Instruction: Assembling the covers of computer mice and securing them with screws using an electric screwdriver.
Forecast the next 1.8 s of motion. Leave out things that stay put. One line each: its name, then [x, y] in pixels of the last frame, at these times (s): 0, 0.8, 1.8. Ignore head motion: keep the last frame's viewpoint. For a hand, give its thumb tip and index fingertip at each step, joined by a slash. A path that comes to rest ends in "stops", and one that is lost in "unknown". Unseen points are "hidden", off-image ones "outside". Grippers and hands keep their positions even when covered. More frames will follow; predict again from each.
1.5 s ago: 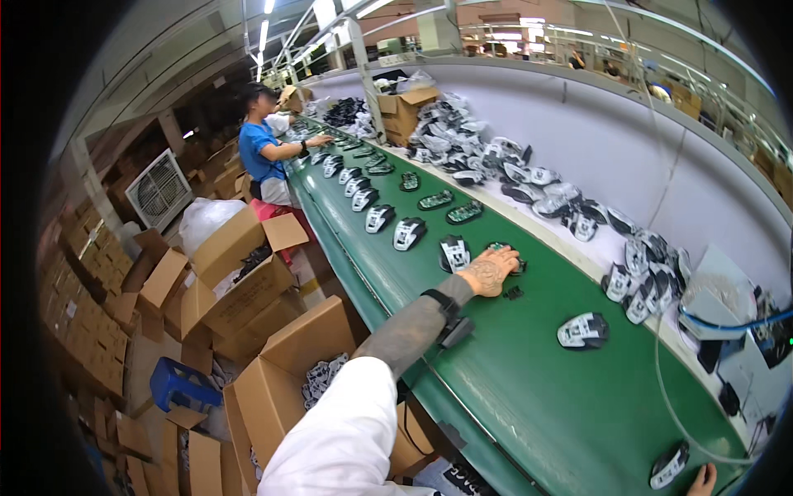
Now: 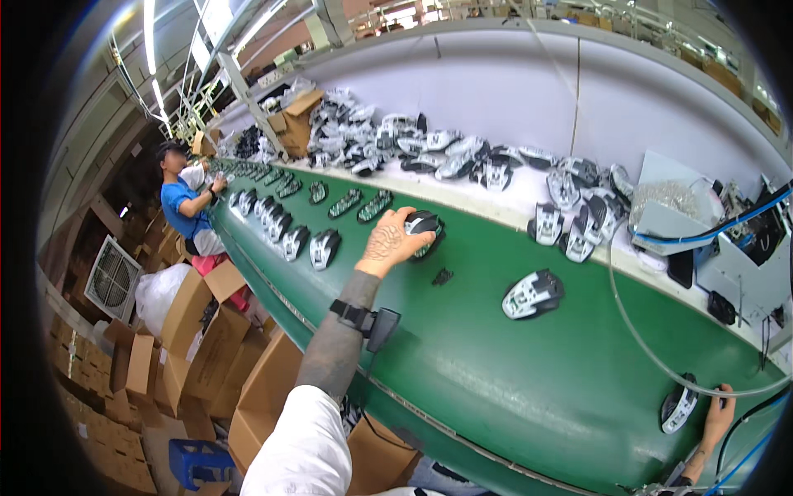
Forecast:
black and white mouse cover: [420, 231] [438, 235] [445, 242]
left hand: [433, 240]/[414, 215] [448, 247]/[445, 215] [461, 250]/[456, 223]

